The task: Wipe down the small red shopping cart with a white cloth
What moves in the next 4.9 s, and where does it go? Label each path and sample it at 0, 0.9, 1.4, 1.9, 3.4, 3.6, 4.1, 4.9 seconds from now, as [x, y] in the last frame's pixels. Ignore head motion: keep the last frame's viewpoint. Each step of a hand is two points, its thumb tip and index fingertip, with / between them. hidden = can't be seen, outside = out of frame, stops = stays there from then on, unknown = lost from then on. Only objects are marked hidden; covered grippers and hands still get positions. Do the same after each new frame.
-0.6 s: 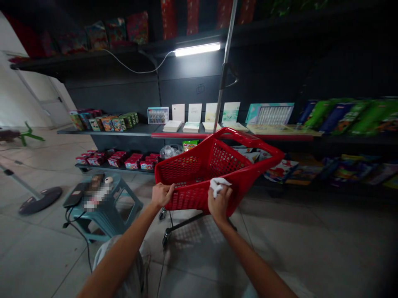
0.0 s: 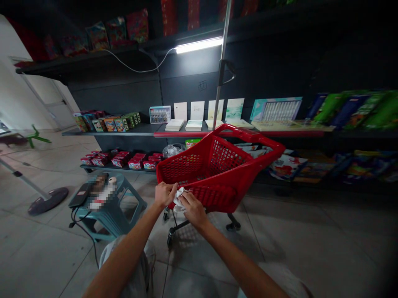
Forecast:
small red shopping cart: [208, 174] [207, 174] [205, 172] [206, 172] [202, 174] [200, 173] [201, 178] [196, 182]
white cloth: [180, 199] [257, 178] [217, 193] [180, 207] hidden [228, 184] [250, 164] [208, 200]
left hand: [176, 185]/[173, 196] [178, 184]/[173, 195] [178, 184]/[175, 195] [178, 184]/[175, 195] [174, 186]/[170, 196] [170, 184]/[167, 193] [160, 180]/[161, 183] [197, 198]/[200, 194]
right hand: [183, 204]/[176, 198] [253, 181]/[257, 175] unknown

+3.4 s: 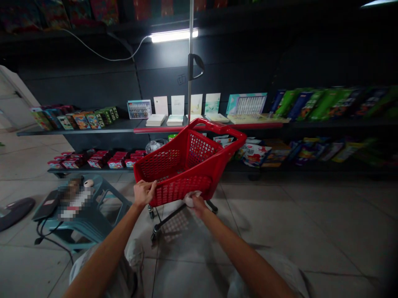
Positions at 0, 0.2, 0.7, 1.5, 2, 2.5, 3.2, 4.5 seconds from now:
small red shopping cart: [183, 168] [182, 167] [183, 172] [176, 176] [174, 176] [175, 175] [179, 168] [158, 177]
white cloth: hidden [208, 175] [225, 155] [188, 193] [187, 171] [218, 140] [171, 199] [239, 150]
left hand: [156, 182]/[153, 193] [152, 181]/[150, 191] [141, 178]/[143, 181] [179, 192]/[182, 188] [159, 185]/[165, 190] [152, 184]/[159, 190] [150, 177]/[153, 184] [170, 187]/[171, 178]

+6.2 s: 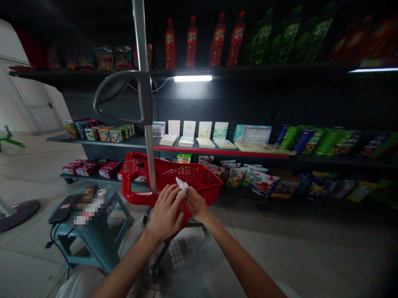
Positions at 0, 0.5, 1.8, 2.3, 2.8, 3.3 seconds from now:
small red shopping cart: [174, 186] [174, 191] [181, 189] [184, 189] [185, 185] [186, 185]
white cloth: [182, 186] [205, 187] [196, 186] [232, 188] hidden hidden
left hand: [181, 210]/[187, 196] [172, 199]/[174, 190] [175, 191]/[178, 186] [178, 192]/[180, 186] [186, 193]/[184, 184] [183, 192]/[183, 182]
right hand: [185, 198]/[181, 189] [210, 194]/[206, 186] [197, 194]/[196, 191] [228, 192]/[231, 190] unknown

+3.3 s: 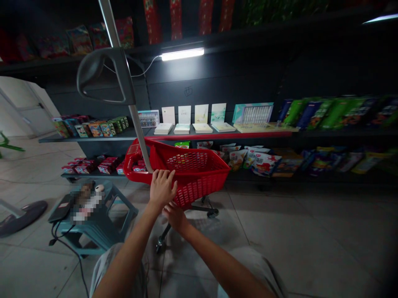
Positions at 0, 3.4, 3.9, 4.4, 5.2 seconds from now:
white cloth: hidden hidden hidden [215, 191] [238, 176]
left hand: [176, 181]/[176, 171] [180, 179]/[178, 171] [177, 179]/[179, 172] [170, 179]/[176, 172] [158, 179]/[160, 170]

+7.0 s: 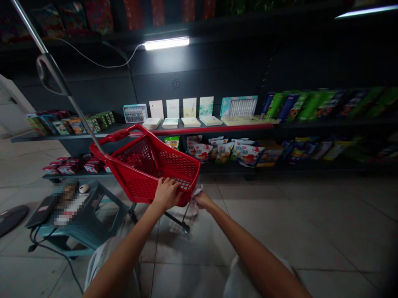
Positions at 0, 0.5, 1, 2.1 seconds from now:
small red shopping cart: [149, 170] [152, 168] [155, 165] [160, 168]
white cloth: [196, 199] [208, 171] hidden [207, 185]
left hand: [182, 192]/[179, 189] [190, 192]/[187, 191] [187, 193]/[190, 190] [196, 198]/[190, 197]
right hand: [193, 195]/[194, 191] [203, 170]/[202, 171] unknown

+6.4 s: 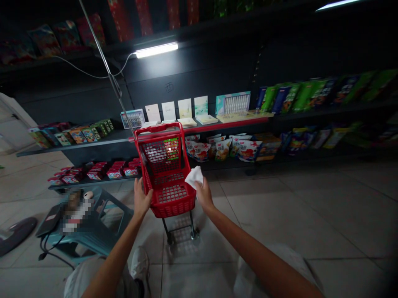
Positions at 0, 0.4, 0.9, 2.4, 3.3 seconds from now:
small red shopping cart: [168, 175] [166, 176] [169, 182] [177, 190] [176, 192]
white cloth: [195, 176] [190, 174] [189, 168] [159, 149] hidden
left hand: [151, 190]/[146, 177] [148, 197]/[143, 176] [142, 206]/[143, 182] [154, 181]/[150, 170] [153, 182]/[150, 171]
right hand: [194, 183]/[195, 176] [191, 186]/[189, 172] [188, 178]/[188, 163] [163, 156]/[159, 149] unknown

